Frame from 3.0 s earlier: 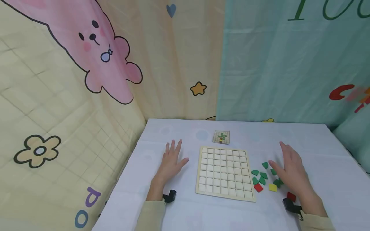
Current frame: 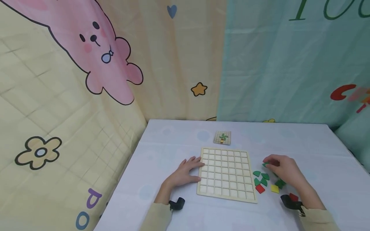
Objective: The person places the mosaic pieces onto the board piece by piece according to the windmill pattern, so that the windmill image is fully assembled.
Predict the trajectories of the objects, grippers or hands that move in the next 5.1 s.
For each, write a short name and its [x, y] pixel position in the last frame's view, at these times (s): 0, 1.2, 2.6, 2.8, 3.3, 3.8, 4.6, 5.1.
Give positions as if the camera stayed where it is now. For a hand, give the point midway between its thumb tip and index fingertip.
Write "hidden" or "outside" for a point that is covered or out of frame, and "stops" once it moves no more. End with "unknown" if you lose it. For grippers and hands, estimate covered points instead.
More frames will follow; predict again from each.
green quarter-circle mosaic piece: [265, 165] [249, 160] [226, 156] [225, 157] [224, 158] stops
right hand: [264, 166] [246, 160] [226, 156] [225, 156] [224, 157] [223, 158] [222, 158] [229, 157]

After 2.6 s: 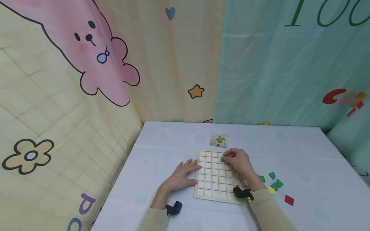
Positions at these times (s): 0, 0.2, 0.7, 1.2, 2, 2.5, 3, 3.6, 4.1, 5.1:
right hand: [223, 158] [222, 158] [221, 159] [220, 160] [219, 160] [226, 159] [236, 160] [247, 165] [253, 172] [254, 178]

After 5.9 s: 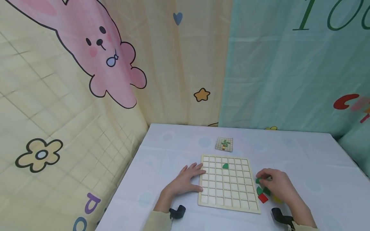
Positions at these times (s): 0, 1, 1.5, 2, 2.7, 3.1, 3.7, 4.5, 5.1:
green quarter-circle mosaic piece: [258, 181] [256, 178] [254, 176] [252, 173] [240, 169] [234, 167] [227, 168] [226, 171] [226, 172]
right hand: [258, 181] [256, 177] [253, 175] [251, 173] [240, 168] [233, 167] [226, 168] [225, 170] [225, 173]

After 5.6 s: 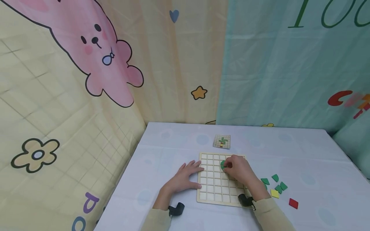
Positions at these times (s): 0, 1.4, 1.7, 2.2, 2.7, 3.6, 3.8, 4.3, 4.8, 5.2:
right hand: [223, 170] [238, 168] [247, 169] [257, 171] [265, 174] [273, 179] stops

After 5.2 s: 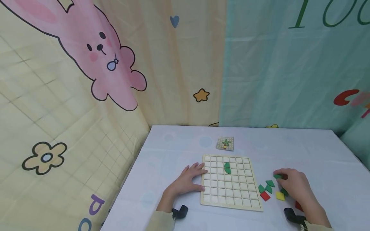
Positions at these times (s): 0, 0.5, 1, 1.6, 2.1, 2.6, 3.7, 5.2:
green quarter-circle mosaic piece: [278, 176] [278, 175] [275, 172] [266, 167] [257, 165] [250, 164] [235, 171] [234, 171]
right hand: [276, 179] [277, 177] [274, 174] [265, 168] [257, 164] [249, 164] [233, 169] [235, 170]

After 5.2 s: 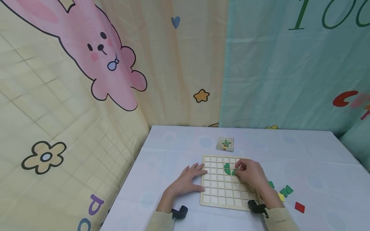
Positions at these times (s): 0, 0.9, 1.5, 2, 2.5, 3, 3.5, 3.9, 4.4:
right hand: [235, 170] [250, 170] [257, 178] [258, 186] [258, 188] [260, 188] [262, 188] [264, 188] [263, 185]

